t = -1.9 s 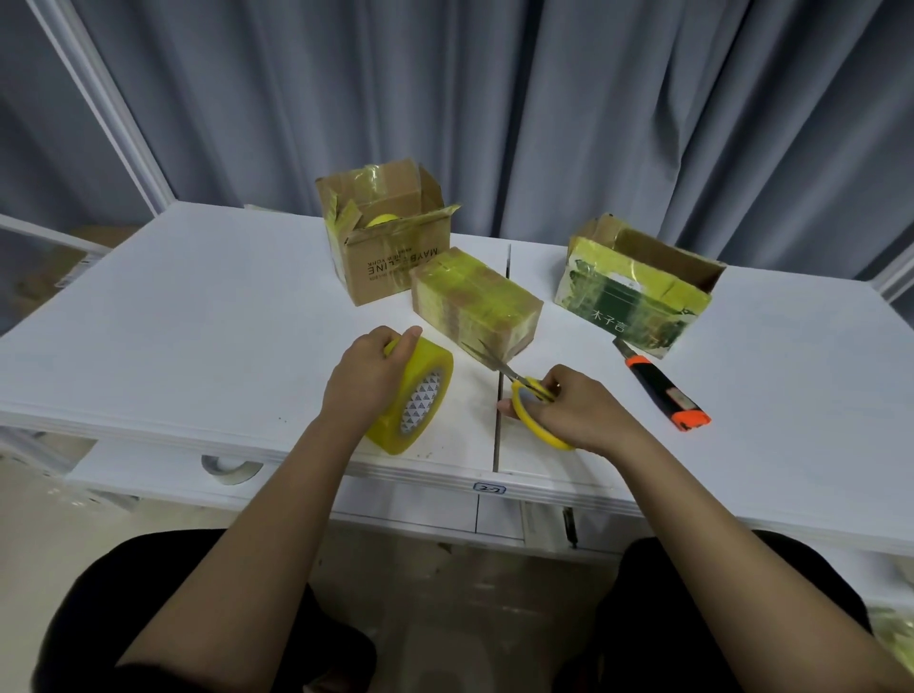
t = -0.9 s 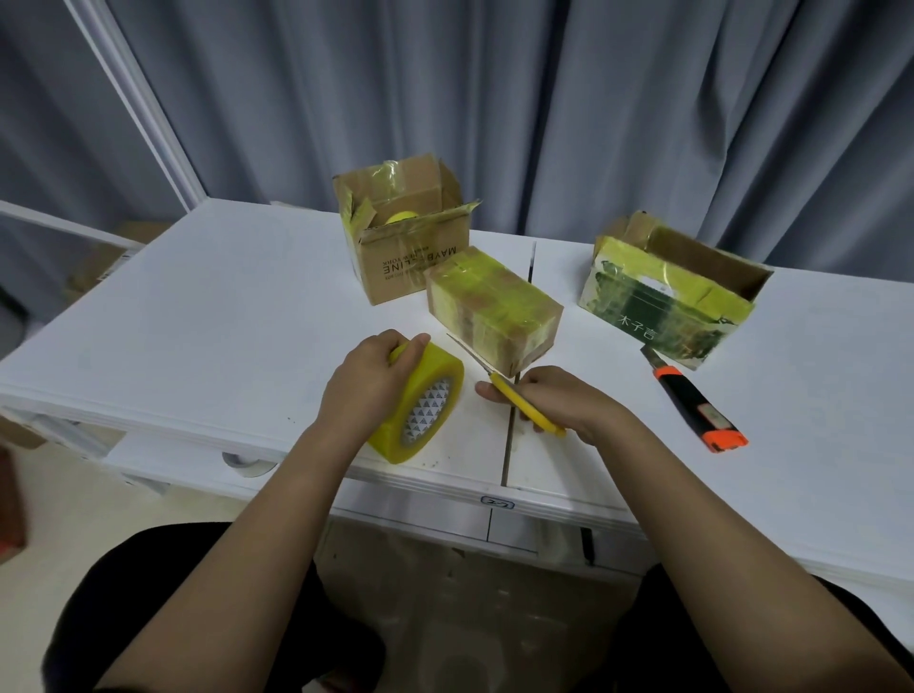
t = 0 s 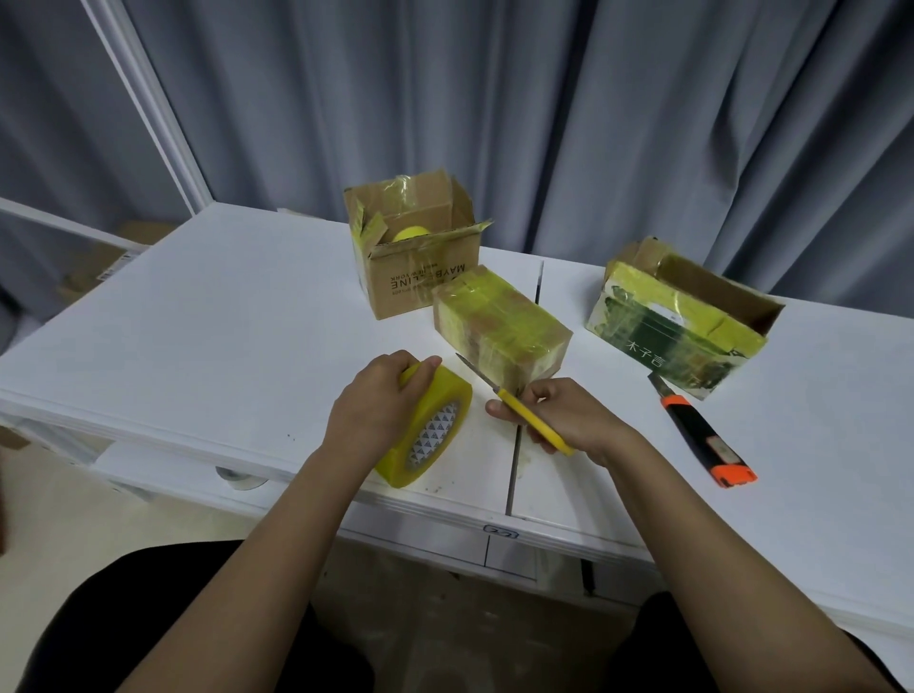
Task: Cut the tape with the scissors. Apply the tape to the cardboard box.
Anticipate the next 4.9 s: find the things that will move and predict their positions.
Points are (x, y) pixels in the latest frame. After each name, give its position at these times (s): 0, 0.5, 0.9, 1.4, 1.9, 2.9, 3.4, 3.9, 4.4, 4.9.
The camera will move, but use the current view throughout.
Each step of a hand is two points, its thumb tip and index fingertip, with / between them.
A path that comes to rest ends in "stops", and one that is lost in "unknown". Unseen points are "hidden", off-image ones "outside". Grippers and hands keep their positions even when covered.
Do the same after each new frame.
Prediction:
yellow tape roll: (427, 426) (425, 425) (426, 423) (426, 425) (426, 422) (423, 424) (425, 423) (422, 423) (420, 440) (450, 469)
yellow-handled scissors: (514, 404) (519, 420) (527, 439) (509, 448) stops
small taped cardboard box: (501, 329) (501, 329) (501, 329) (490, 328) (488, 327) (500, 314) (529, 311) (513, 278) stops
left hand: (433, 354)/(419, 375) (430, 353)/(419, 375) (431, 353)/(419, 375) (431, 353)/(422, 376) (432, 353)/(423, 375) (428, 353)/(420, 379) (430, 353)/(425, 378) (425, 357)/(421, 376) (428, 400)/(424, 402) (466, 471)/(460, 444)
right hand: (484, 407)/(529, 417) (510, 419)/(548, 432) (536, 442)/(570, 445) (511, 317)/(520, 298) (486, 355)/(512, 300) (523, 369)/(550, 301) (536, 357)/(557, 317) (468, 347)/(462, 379) (455, 389)/(440, 390) (492, 440)/(486, 425)

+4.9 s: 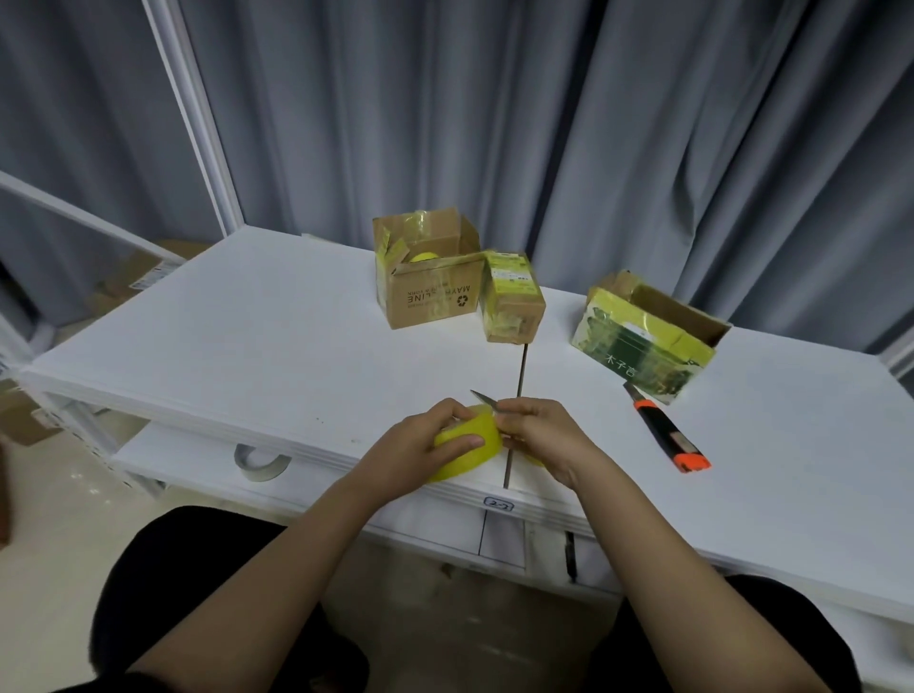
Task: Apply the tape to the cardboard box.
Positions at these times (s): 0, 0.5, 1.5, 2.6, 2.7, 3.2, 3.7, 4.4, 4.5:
yellow tape roll: (461, 442) (437, 417) (430, 421) (430, 420) (428, 419) (425, 420) stops
left hand: (477, 438)/(471, 420) (446, 439)/(448, 417) (443, 441)/(445, 419) (440, 438)/(442, 419) (438, 437)/(441, 418) (434, 432)/(438, 407) stops
right hand: (495, 420)/(490, 409) (491, 403)/(490, 381) (484, 418)/(477, 415) (482, 410)/(477, 403) (471, 406)/(469, 393) (462, 406)/(465, 397) (461, 407)/(462, 404) stops

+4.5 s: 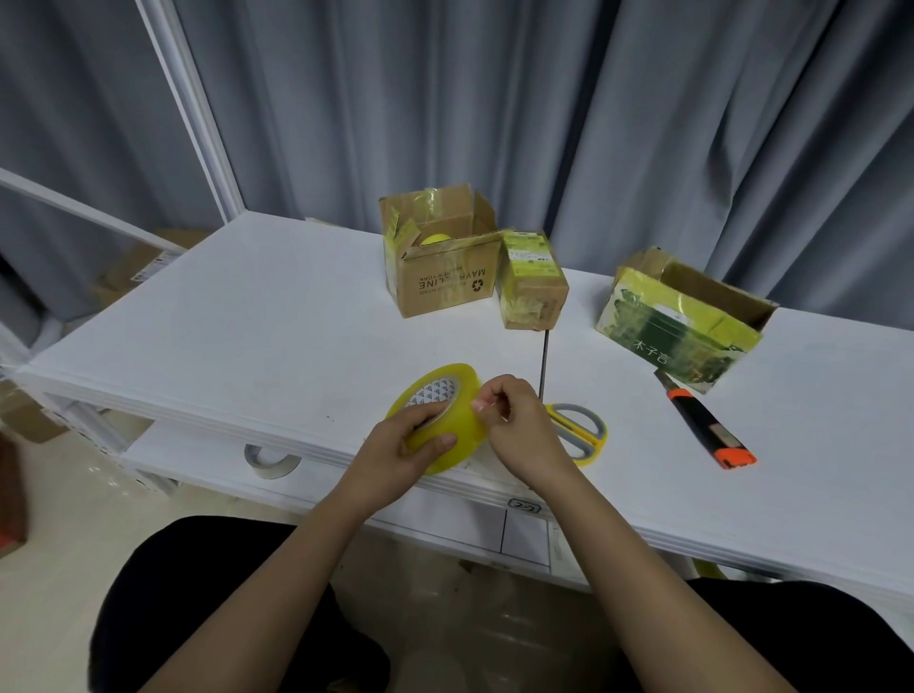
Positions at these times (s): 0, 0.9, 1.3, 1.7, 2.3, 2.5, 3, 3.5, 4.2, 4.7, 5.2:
yellow tape roll: (438, 416) (437, 416) (440, 416) (445, 415) (440, 410) (444, 407) (421, 378) (409, 373) (329, 365) (322, 357) (320, 363)
yellow-handled scissors: (567, 429) (567, 429) (567, 429) (567, 429) (567, 429) (567, 429) (567, 429) (567, 429) (567, 429) (567, 429) (610, 419)
left hand: (452, 434)/(451, 405) (451, 430)/(451, 402) (455, 432)/(452, 403) (454, 427)/(459, 400) (438, 410)/(446, 392) (440, 407)/(445, 388) (411, 370)/(415, 352) (394, 361)/(404, 349) (352, 386)/(343, 365) (351, 386)/(335, 345) (548, 392)/(546, 346)
right hand: (476, 402)/(477, 399) (480, 401)/(474, 391) (484, 402)/(479, 391) (485, 391)/(480, 387) (486, 396)/(485, 395) (492, 387)/(488, 380) (467, 367)/(461, 335) (450, 347)/(445, 315) (389, 398)/(393, 389) (453, 406)/(450, 386) (641, 453)/(630, 439)

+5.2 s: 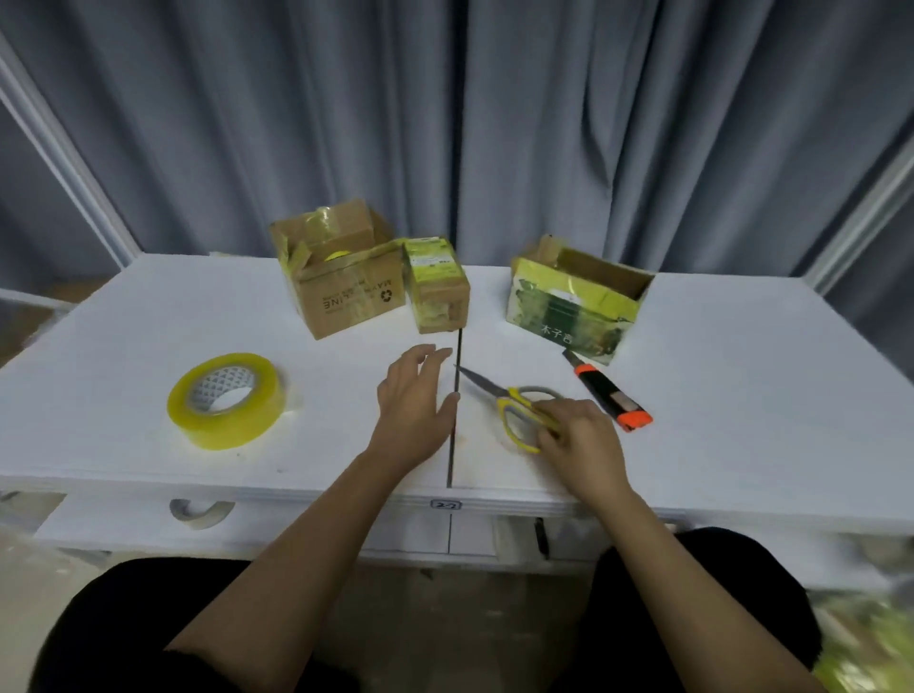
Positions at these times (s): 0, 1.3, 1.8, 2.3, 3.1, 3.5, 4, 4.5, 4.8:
yellow-handled scissors: (520, 406) (682, 382) stops
open green printed box: (577, 299) (559, 331) (429, 393) (402, 390) (400, 384) (432, 388) (405, 383) (427, 376) (430, 376)
black and orange utility knife: (608, 391) (634, 388) (611, 379) stops
left hand: (452, 390)/(445, 346) (547, 335)/(574, 327) (455, 388)/(475, 380) (454, 400)/(449, 386) (445, 391)/(450, 388) (363, 377)/(391, 370) (437, 388)/(431, 367) (449, 380)/(448, 362) (446, 382)/(466, 361)
right hand: (548, 433)/(537, 422) (629, 401)/(645, 393) (494, 400)/(493, 388) (454, 403)/(464, 410) (492, 363)/(462, 339) (453, 372)/(463, 341) (477, 355)/(457, 339) (468, 398)/(465, 369) (477, 398)/(470, 385)

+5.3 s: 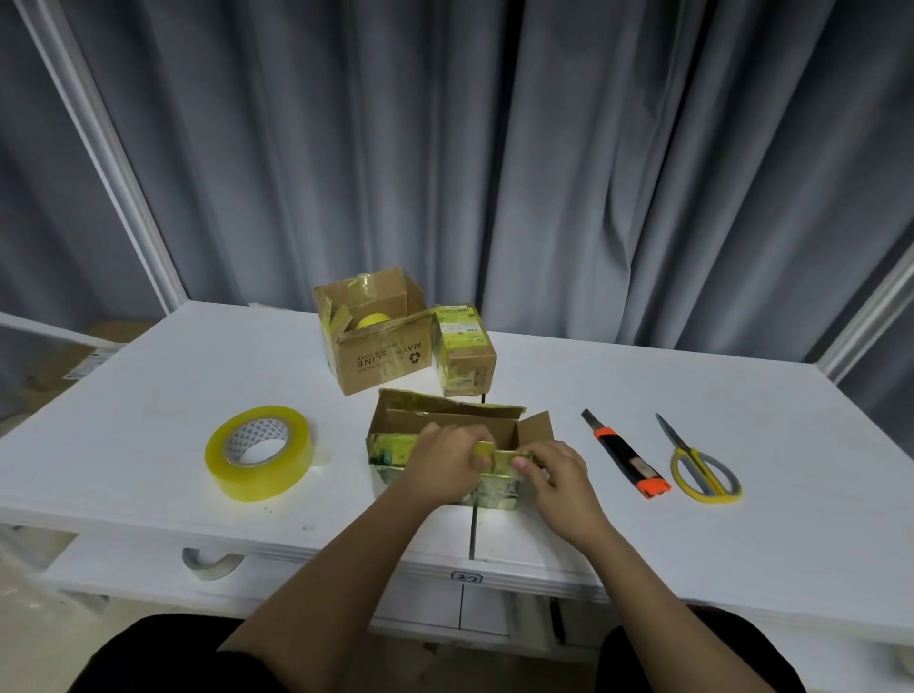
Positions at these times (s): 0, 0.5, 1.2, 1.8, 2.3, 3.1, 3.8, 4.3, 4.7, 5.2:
yellow tape roll: (258, 451) (258, 451) (258, 451) (258, 451) (258, 451) (265, 444) (339, 524) (366, 549) (373, 534) (444, 506)
open green printed box: (454, 449) (454, 451) (453, 451) (451, 426) stops
black and orange utility knife: (626, 456) (626, 456) (626, 456) (626, 456) (610, 440) (609, 460) stops
left hand: (489, 450)/(494, 441) (488, 447)/(487, 440) (499, 452)/(496, 440) (486, 416)/(492, 412) (447, 455)/(461, 410) (281, 479)/(275, 459) (340, 547)/(342, 516) (373, 545)/(374, 547) (376, 521)/(390, 510) (480, 485)/(452, 477)
right hand: (516, 459)/(509, 464) (517, 454)/(508, 456) (515, 447)/(507, 448) (552, 444)/(555, 406) (612, 478)/(598, 439) (395, 504)/(378, 490) (361, 507)/(355, 500) (424, 487)/(417, 504) (424, 475)/(430, 476) (509, 456)/(510, 457)

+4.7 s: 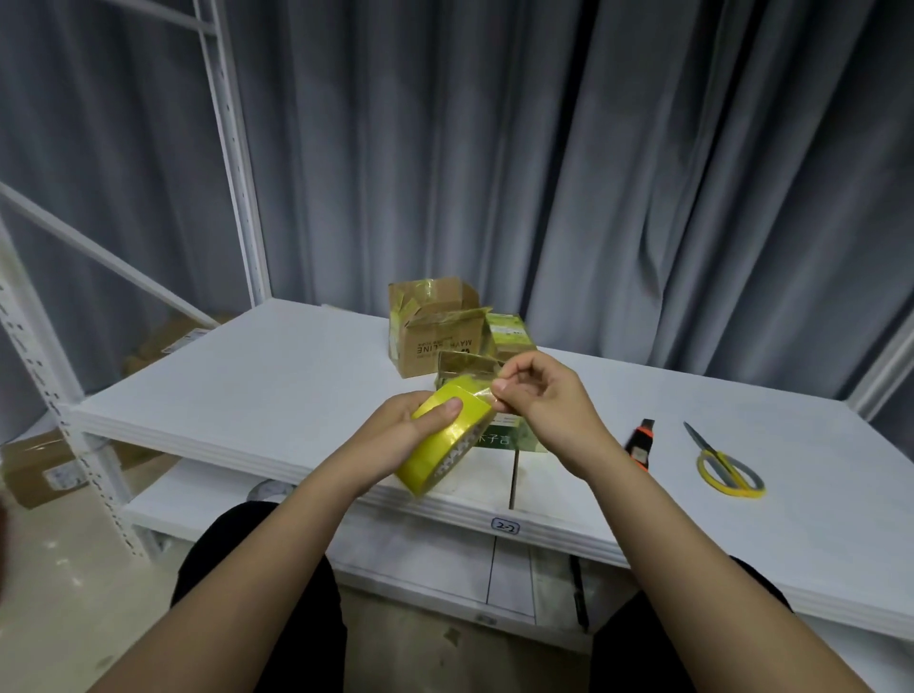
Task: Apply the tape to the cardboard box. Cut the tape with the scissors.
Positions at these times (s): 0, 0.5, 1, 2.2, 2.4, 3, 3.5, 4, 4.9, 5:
yellow tape roll: (446, 437) (497, 439) (498, 453) (466, 430) (465, 431) (465, 431) (465, 431) (465, 431) (458, 435) (448, 435)
yellow-handled scissors: (721, 463) (721, 463) (721, 463) (721, 463) (721, 463) (721, 463) (721, 463) (715, 459) (516, 437) (491, 432)
left hand: (461, 399)/(463, 415) (532, 411)/(506, 416) (532, 456)/(515, 424) (493, 477)/(473, 420) (516, 470)/(503, 479) (498, 480)/(494, 485) (516, 469)/(513, 477) (525, 467)/(524, 471) (441, 464)/(437, 478) (417, 461)/(411, 476)
right hand: (494, 384)/(500, 380) (556, 395)/(559, 392) (553, 420)/(557, 420) (529, 501)/(520, 484) (526, 510)/(509, 488) (533, 522)/(534, 492) (677, 490)/(670, 477) (724, 459)/(727, 468) (519, 452)/(526, 439) (485, 449)/(495, 430)

